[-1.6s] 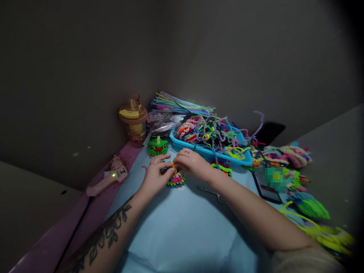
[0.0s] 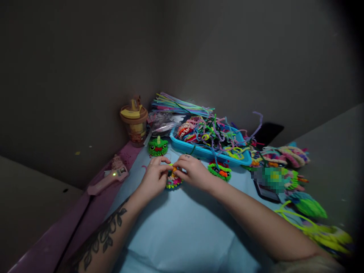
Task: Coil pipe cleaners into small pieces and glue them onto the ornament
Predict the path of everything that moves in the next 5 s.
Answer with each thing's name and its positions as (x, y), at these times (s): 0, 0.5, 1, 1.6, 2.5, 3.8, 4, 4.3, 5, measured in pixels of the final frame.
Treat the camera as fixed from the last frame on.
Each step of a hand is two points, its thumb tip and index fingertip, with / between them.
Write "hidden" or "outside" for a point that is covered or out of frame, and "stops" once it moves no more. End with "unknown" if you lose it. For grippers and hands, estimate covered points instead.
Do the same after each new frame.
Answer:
multicolored woven ornament: (173, 180) (171, 180) (171, 180) (174, 176) (173, 175) (179, 188) (195, 181) (189, 185) (183, 191)
left hand: (165, 170)/(175, 171) (161, 171)/(167, 165) (173, 194)/(167, 162) (166, 181)/(168, 156) (168, 180)/(169, 161) (184, 165)/(179, 166) (199, 162)/(192, 161) (187, 173)/(183, 172) (176, 192)/(179, 181)
right hand: (174, 171)/(174, 171) (174, 171)/(172, 172) (174, 175)/(173, 177) (172, 170)/(173, 171) (174, 168)/(171, 165) (208, 179)/(201, 175) (209, 181)/(204, 175) (202, 187)/(199, 177) (196, 195)/(193, 180)

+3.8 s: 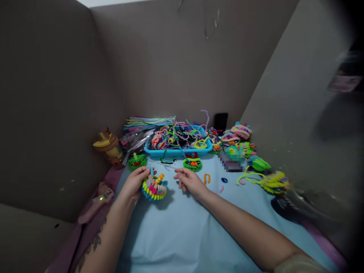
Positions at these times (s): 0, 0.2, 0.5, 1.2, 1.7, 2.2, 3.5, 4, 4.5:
multicolored woven ornament: (155, 189) (166, 179) (164, 184) (161, 191) (161, 190) (161, 192) (185, 168) (228, 130) (233, 131)
left hand: (153, 169)/(152, 172) (162, 163)/(161, 165) (158, 175)/(158, 176) (155, 193)/(156, 184) (154, 192)/(156, 182) (154, 191)/(155, 187) (150, 186)/(139, 164) stops
right hand: (177, 174)/(175, 173) (177, 175)/(175, 172) (174, 181)/(173, 175) (173, 190)/(167, 179) (173, 189)/(168, 180) (172, 191)/(166, 182) (195, 167)/(194, 164) (235, 121)/(232, 119) (237, 118)/(235, 119)

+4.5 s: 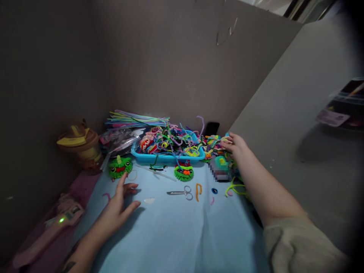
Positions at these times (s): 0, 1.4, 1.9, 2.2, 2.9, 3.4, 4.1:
tangle of pipe cleaner scraps: (176, 141) (177, 140) (179, 142) (177, 141) (184, 140) (184, 142) (193, 140)
left hand: (137, 198)/(126, 173) (131, 200)/(133, 181) (133, 199)/(137, 186) (134, 199)/(139, 189) (134, 200)/(139, 192) stops
right hand: (231, 130)/(228, 131) (179, 147)/(172, 144) (187, 146)/(177, 140) (172, 144)/(166, 141) (180, 145)/(181, 144) (178, 134)/(173, 134) (141, 130)/(142, 118)

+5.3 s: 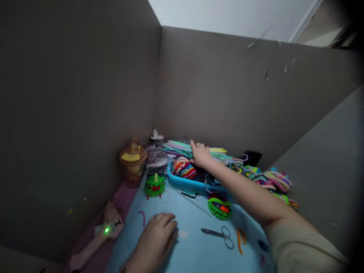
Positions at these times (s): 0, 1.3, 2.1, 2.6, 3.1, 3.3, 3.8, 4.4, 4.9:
lavender pipe cleaner: hidden (194, 132) (264, 175) (214, 215) (219, 240) (214, 237) (212, 238) (217, 210) (219, 233)
right hand: (192, 157)/(192, 141) (196, 134)/(196, 135) (261, 175)/(261, 179) (215, 219)/(214, 223) (206, 186)/(209, 186) (213, 184)/(212, 183) (222, 180)/(218, 180) (249, 230)/(244, 220) (257, 218)/(251, 218)

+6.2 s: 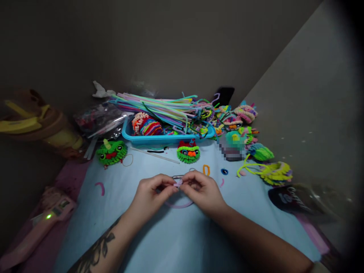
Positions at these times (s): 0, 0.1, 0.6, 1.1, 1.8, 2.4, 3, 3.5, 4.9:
lavender pipe cleaner: (179, 206) (178, 206) (182, 210) (181, 219) stops
left hand: (177, 191)/(177, 186) (178, 191)/(178, 187) (170, 174)/(173, 173) (174, 187)/(177, 181) (175, 190)/(178, 183) (177, 185)/(176, 194) (176, 184)/(177, 183) (172, 188)/(177, 185) (177, 183)/(174, 187)
right hand: (180, 185)/(179, 182) (180, 186)/(177, 179) (185, 173)/(187, 177) (178, 183)/(184, 184) (179, 185)/(184, 188) (181, 185)/(179, 190) (180, 183)/(182, 185) stops

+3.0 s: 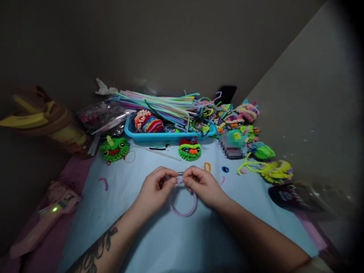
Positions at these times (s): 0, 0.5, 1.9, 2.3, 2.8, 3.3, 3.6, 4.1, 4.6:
left hand: (178, 180)/(179, 179) (174, 184)/(178, 181) (179, 179)/(176, 182) (177, 185)/(176, 181) (175, 182)/(177, 179) (179, 183)/(177, 191) (181, 187)/(177, 192) (178, 179)/(175, 184) (176, 180)/(175, 187)
right hand: (182, 179)/(183, 182) (181, 179)/(185, 182) (182, 180)/(183, 184) (182, 178)/(186, 182) (180, 179)/(185, 183) (184, 180)/(183, 185) (184, 181)/(182, 187) (181, 179)/(179, 177) (182, 182)/(177, 186)

